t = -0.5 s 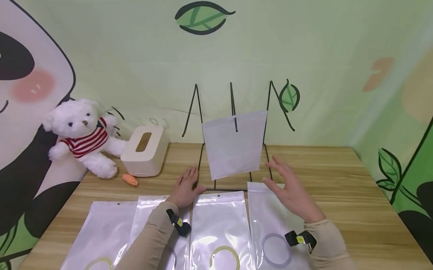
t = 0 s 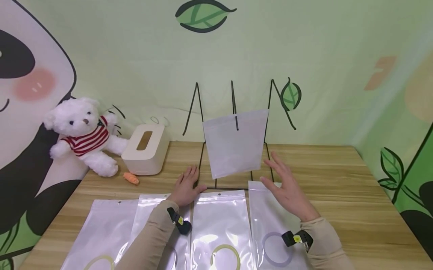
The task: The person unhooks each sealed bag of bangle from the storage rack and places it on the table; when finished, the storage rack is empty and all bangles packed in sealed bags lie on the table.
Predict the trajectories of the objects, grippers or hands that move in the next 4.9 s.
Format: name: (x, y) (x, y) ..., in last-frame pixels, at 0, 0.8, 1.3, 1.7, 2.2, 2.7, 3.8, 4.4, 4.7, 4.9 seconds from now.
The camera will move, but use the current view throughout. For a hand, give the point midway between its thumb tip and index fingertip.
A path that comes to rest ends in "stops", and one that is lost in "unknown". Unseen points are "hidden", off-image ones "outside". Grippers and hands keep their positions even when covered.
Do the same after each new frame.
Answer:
white sealed bag with pale bangle: (235, 144) (235, 144) (235, 144) (235, 144) (238, 146) (240, 148) (243, 150) (246, 155) stops
right hand: (257, 166) (257, 161) (255, 153) (256, 150) (252, 157) (253, 158) (255, 156) (258, 159) stops

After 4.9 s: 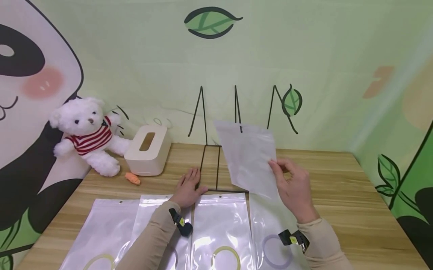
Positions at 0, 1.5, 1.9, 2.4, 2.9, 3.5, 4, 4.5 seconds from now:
white sealed bag with pale bangle: (250, 158) (255, 161) (256, 162) (256, 163) (263, 164) (280, 169) (303, 184) (326, 194)
right hand: (263, 162) (269, 162) (271, 163) (273, 163) (278, 163) (295, 168) (316, 175) (337, 180)

